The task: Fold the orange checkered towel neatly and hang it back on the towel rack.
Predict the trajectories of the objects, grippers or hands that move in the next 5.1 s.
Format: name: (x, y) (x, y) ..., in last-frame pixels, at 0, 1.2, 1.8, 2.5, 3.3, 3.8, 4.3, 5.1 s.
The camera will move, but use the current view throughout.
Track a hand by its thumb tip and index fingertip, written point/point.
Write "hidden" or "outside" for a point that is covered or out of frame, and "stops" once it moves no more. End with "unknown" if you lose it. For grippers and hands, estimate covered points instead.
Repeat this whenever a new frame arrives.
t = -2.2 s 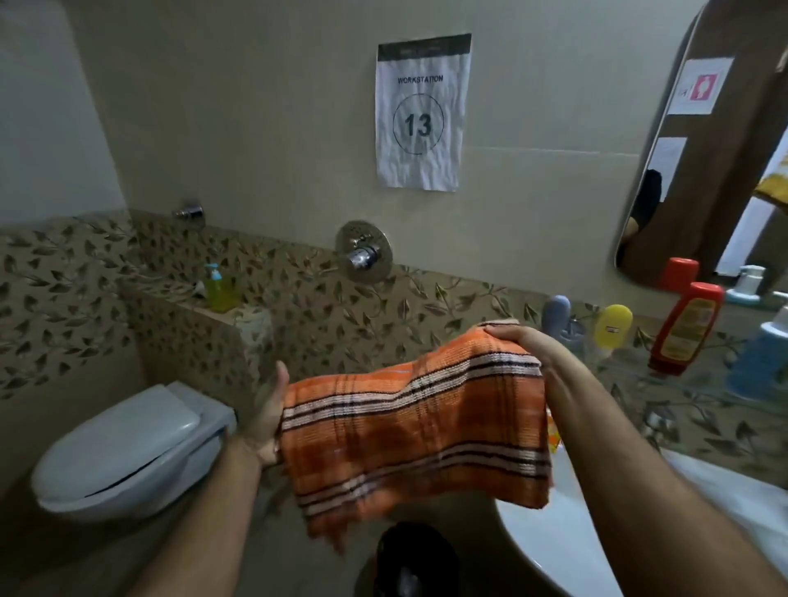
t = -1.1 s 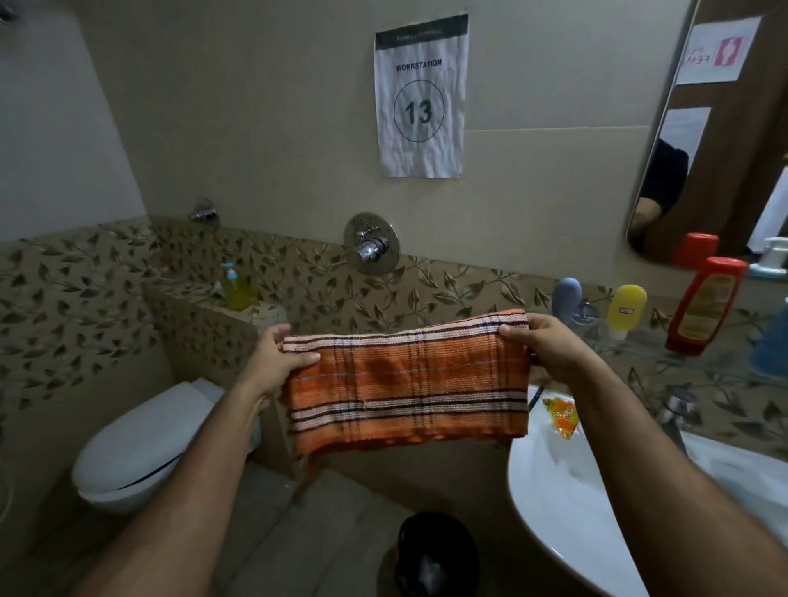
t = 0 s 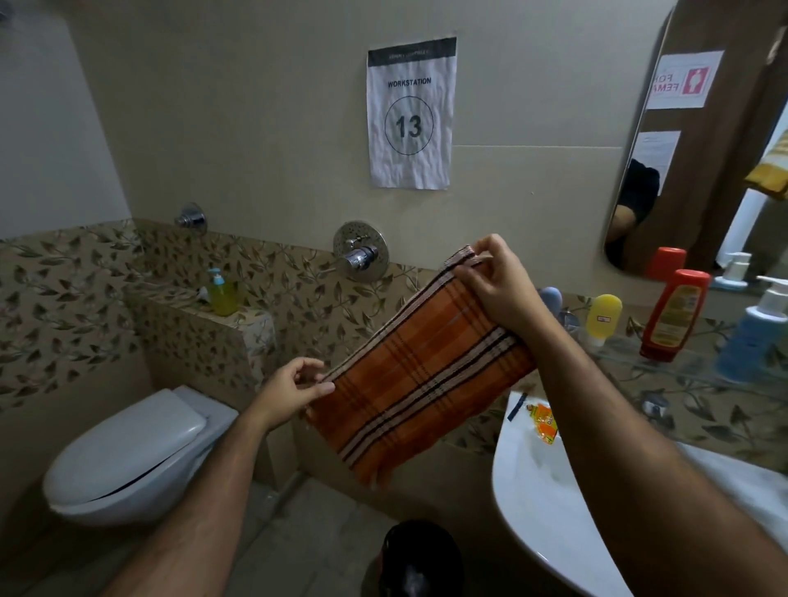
orange checkered towel: (419, 367) (400, 424) (438, 440) (429, 443) (436, 452) (419, 433) (430, 399) (468, 376)
left hand: (333, 386)/(326, 370) (383, 360)/(385, 345) (405, 341)/(410, 377) (407, 357)/(416, 369) (419, 352)/(421, 373) (383, 309)/(413, 352) (428, 299)/(415, 291) (456, 328)/(447, 311)
right hand: (456, 266)/(468, 257) (453, 359)/(452, 339) (427, 362)/(430, 354) (430, 364)/(432, 357) (425, 377)/(431, 359) (429, 356)/(436, 350) (456, 317)/(445, 300) (484, 338)/(481, 307)

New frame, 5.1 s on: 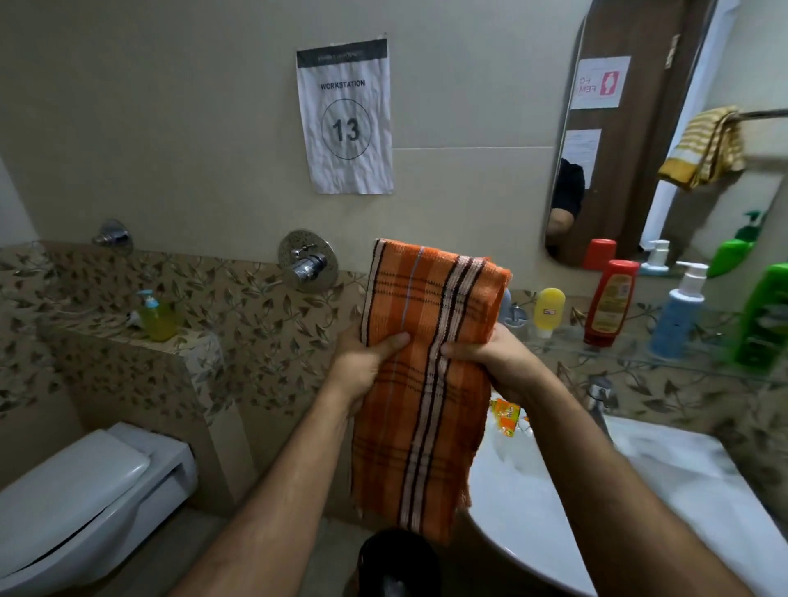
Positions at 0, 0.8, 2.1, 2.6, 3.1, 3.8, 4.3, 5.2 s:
orange checkered towel: (425, 388) (532, 344) (775, 289) outside outside outside outside outside
left hand: (409, 338)/(399, 321) (524, 275)/(540, 293) (764, 209)/(764, 197) outside outside outside outside outside
right hand: (437, 348)/(432, 315) (562, 325)/(535, 305) outside outside outside outside outside outside

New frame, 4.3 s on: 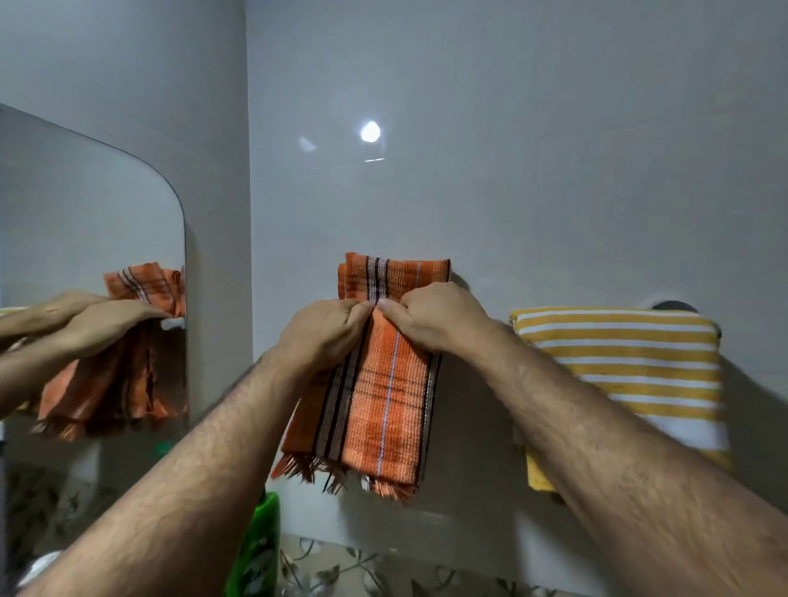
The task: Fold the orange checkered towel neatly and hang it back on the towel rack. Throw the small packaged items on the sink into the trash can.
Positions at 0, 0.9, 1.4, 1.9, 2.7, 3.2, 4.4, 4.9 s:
orange checkered towel: (376, 375) (383, 385) (385, 386) (390, 379) (400, 391) (400, 391) hidden hidden
left hand: (365, 298)/(366, 312) (353, 321)/(316, 327) (367, 335)/(364, 345) (379, 385)/(327, 350) outside unknown
right hand: (376, 297)/(409, 327) (376, 348)/(398, 303) (379, 357)/(446, 333) (420, 382)/(456, 345) outside outside outside outside

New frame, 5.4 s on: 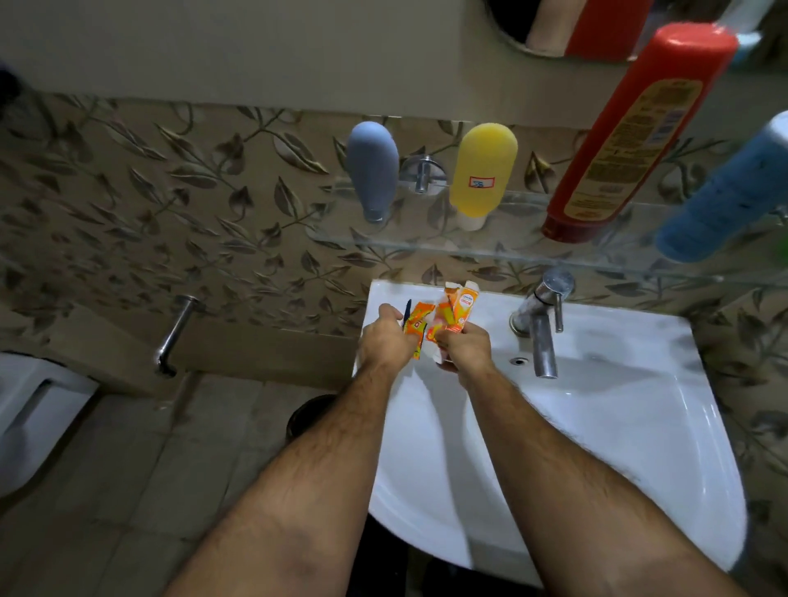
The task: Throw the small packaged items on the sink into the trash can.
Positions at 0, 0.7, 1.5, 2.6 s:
orange and green snack wrapper: (419, 326) (238, 336) (265, 416) (319, 426)
small orange and white carton: (454, 314) (266, 319) (292, 404) (334, 431)
dark pen: (406, 314) (227, 317) (246, 416) hidden
left hand: (413, 332)/(398, 318) (233, 327)/(238, 326) (263, 418)/(262, 417) (321, 432)/(310, 425)
right hand: (432, 338)/(434, 333) (259, 345)/(249, 337) (289, 423)/(286, 417) (339, 433)/(348, 433)

